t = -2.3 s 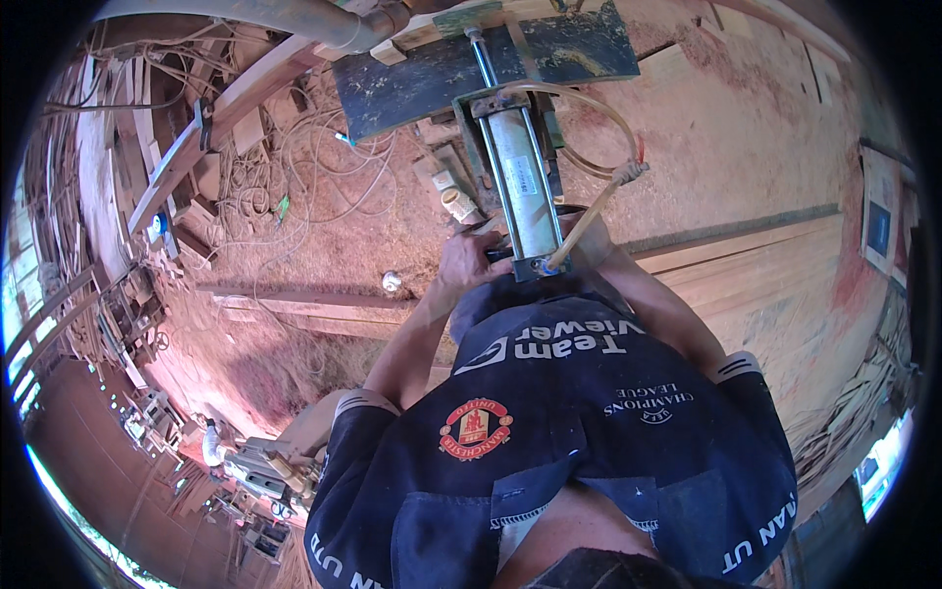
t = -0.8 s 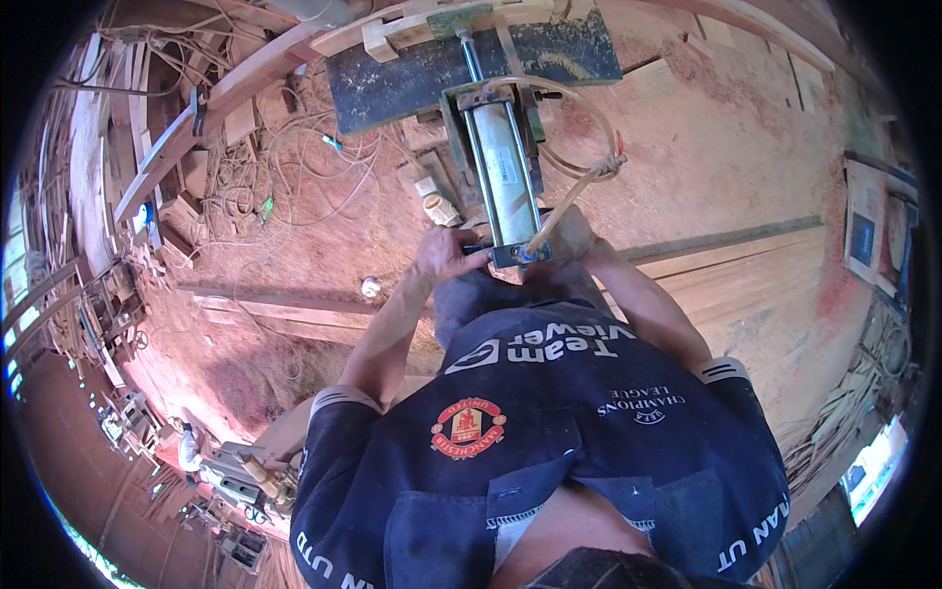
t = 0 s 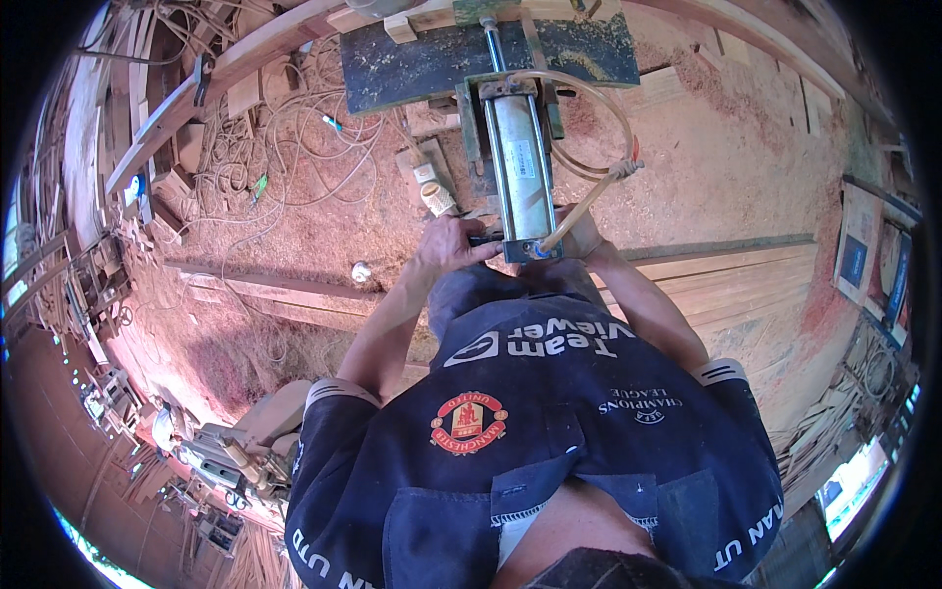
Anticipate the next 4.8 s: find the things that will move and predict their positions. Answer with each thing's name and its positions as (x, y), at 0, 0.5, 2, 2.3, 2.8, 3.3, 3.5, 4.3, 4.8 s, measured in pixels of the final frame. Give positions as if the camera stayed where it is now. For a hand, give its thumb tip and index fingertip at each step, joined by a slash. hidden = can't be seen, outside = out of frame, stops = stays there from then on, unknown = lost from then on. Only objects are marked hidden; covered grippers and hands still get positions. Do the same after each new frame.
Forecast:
black handwheel: (518, 233) (514, 234) (520, 227) (522, 229) (521, 230) (503, 231) stops
sliding machine table with pneumatic clamp: (506, 94) (503, 93) (508, 90) (510, 91) (507, 89) (491, 94) (479, 96) stops
right hand: (539, 227)/(536, 220) (540, 230)/(540, 224) (532, 238)/(537, 223) (538, 232)/(541, 227) (534, 232)/(537, 226) (545, 246)/(554, 221) (541, 248)/(554, 221) stops

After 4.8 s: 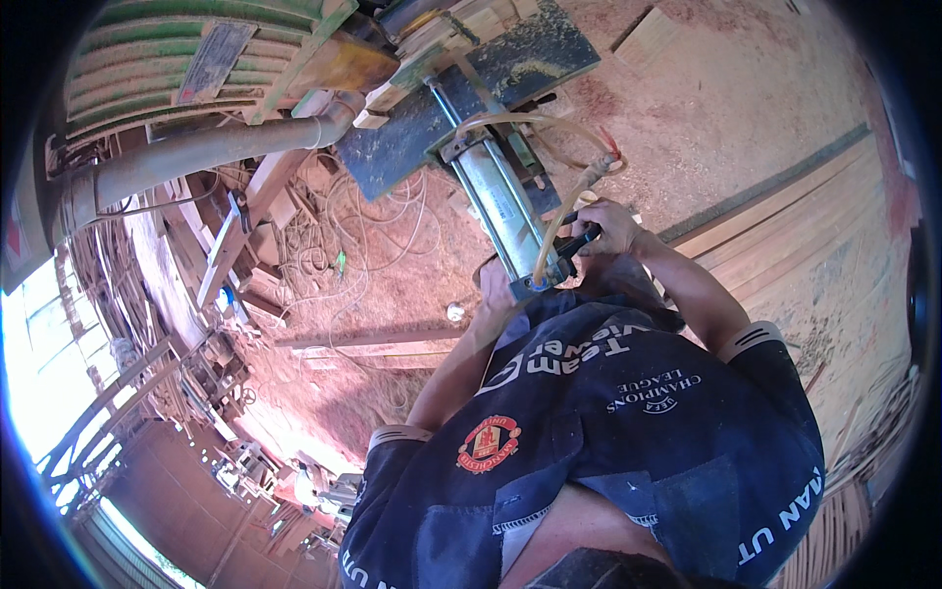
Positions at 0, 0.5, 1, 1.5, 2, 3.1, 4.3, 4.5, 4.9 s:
black handwheel: (539, 258) (538, 256) (540, 254) (537, 255) (535, 254) (543, 249) (557, 244) stops
sliding machine table with pneumatic clamp: (465, 143) (466, 142) (472, 139) (469, 137) (460, 139) (469, 134) (483, 122) stops
left hand: (551, 275)/(535, 260) (548, 276)/(531, 262) (535, 279)/(516, 266) (534, 277)/(515, 266) (525, 281)/(519, 264) (539, 275)/(526, 260) (544, 270)/(529, 251) stops

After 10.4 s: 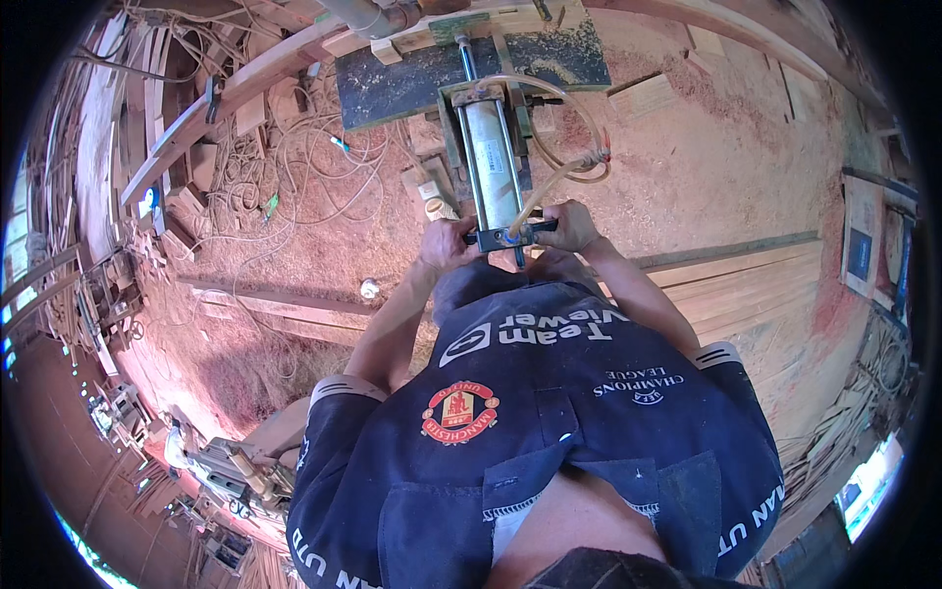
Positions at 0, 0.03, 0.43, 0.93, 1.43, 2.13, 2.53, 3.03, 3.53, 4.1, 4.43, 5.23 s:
right hand: (528, 240)/(546, 221) (529, 241)/(548, 224) (528, 238)/(550, 221) (527, 239)/(549, 222) (528, 240)/(543, 219) (528, 237)/(545, 221) (525, 235)/(544, 217) (526, 235)/(546, 219) (525, 237)/(544, 221) (507, 240)/(522, 219) (513, 243)/(524, 221) (505, 242)/(520, 224)

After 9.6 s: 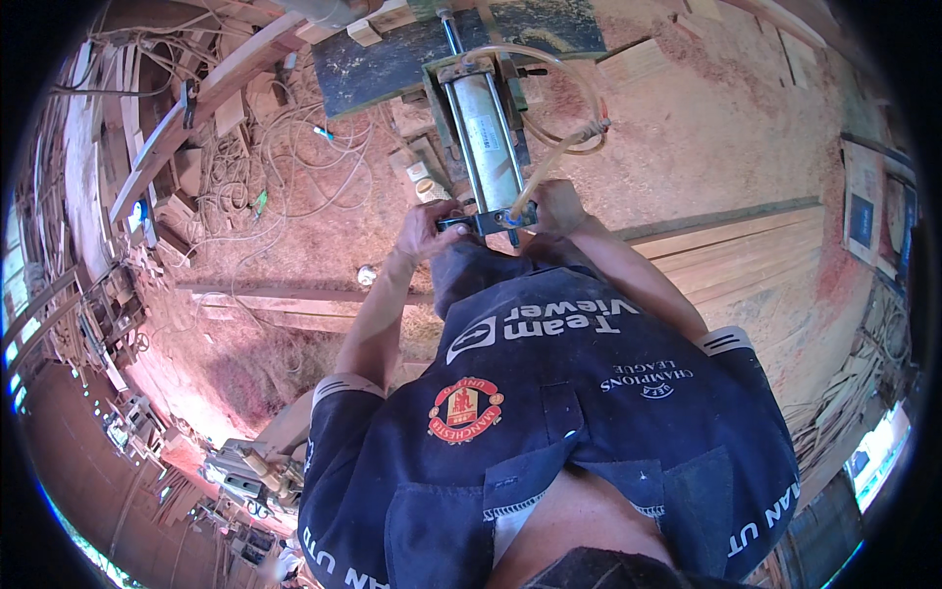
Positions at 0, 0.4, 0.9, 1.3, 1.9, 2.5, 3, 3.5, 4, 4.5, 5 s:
slotted pale wooden piece with end block: (430, 6) (430, 6) (430, 6) (430, 6) (430, 6) (430, 6) (430, 6) (430, 6) (430, 6) (438, 11) (448, 49)
left hand: (468, 230)/(458, 207) (472, 229)/(460, 215) (481, 232)/(463, 216) (480, 231)/(463, 216) (477, 232)/(461, 214) (476, 228)/(460, 209) (476, 225)/(458, 199) (447, 233)/(420, 205) (357, 173)/(350, 172) (379, 39)/(347, 26) (354, 117)/(323, 114)
right hand: (510, 217)/(517, 189) (502, 224)/(515, 193) (513, 223)/(522, 194) (517, 226)/(523, 196) (515, 226)/(521, 196) (505, 225)/(518, 190) (538, 204)/(543, 175) (578, 96)/(572, 93) (538, 84)/(532, 83) (609, 68)/(607, 67) outside

